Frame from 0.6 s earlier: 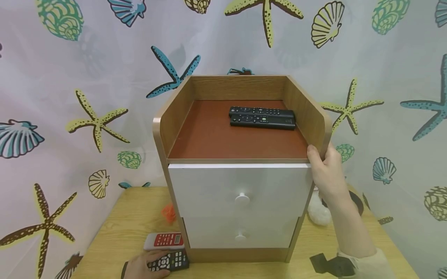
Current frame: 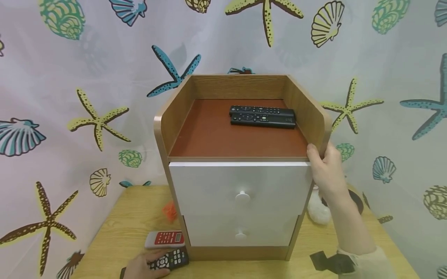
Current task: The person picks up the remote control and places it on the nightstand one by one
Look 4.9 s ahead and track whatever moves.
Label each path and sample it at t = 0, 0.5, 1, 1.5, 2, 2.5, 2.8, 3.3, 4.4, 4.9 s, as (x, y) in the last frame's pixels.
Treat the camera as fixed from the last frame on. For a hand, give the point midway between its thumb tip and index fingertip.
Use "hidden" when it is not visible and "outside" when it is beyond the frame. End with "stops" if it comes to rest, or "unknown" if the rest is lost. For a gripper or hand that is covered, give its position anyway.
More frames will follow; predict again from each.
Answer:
black remote control with white and colored buttons: (166, 260) (154, 258) (139, 255) (144, 250) (164, 232) (208, 191) (226, 155) (241, 111) (235, 124) (229, 122)
left hand: (164, 250) (153, 246) (140, 243) (146, 238) (165, 223) (204, 186) (219, 157) (235, 117) (231, 127) (229, 123)

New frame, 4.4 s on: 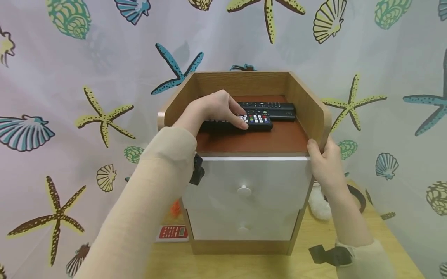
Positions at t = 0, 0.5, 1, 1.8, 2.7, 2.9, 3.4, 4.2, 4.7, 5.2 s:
black remote control with white and colored buttons: (237, 120) (231, 119) stops
left hand: (232, 123) (230, 120) (231, 112) (182, 121) (135, 184) (136, 188) (152, 200) (169, 214) (174, 220) (176, 223)

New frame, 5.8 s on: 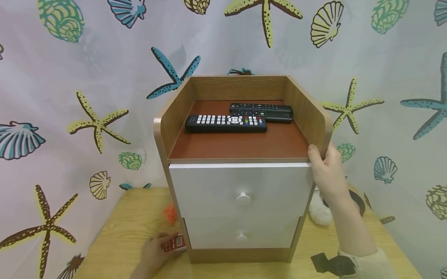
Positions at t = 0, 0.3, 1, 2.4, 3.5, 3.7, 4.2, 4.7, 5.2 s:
red and white remote control: (168, 244) (169, 245) (163, 246) (144, 240) (139, 229) (144, 225) (171, 210) (213, 179) (229, 142)
left hand: (173, 230) (173, 231) (167, 234) (150, 226) (148, 213) (155, 210) (182, 202) (219, 176) (231, 144)

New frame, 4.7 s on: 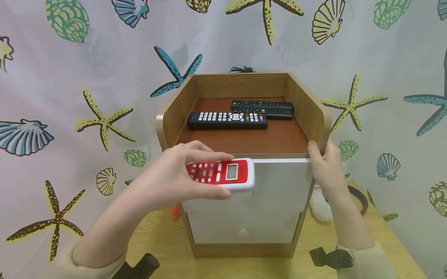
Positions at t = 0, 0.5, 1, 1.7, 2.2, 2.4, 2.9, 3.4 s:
red and white remote control: (212, 173) (228, 138) (225, 133) (223, 132) stops
left hand: (219, 171) (231, 140) (229, 134) (226, 132) (226, 130) (225, 130) (216, 122) (191, 106)

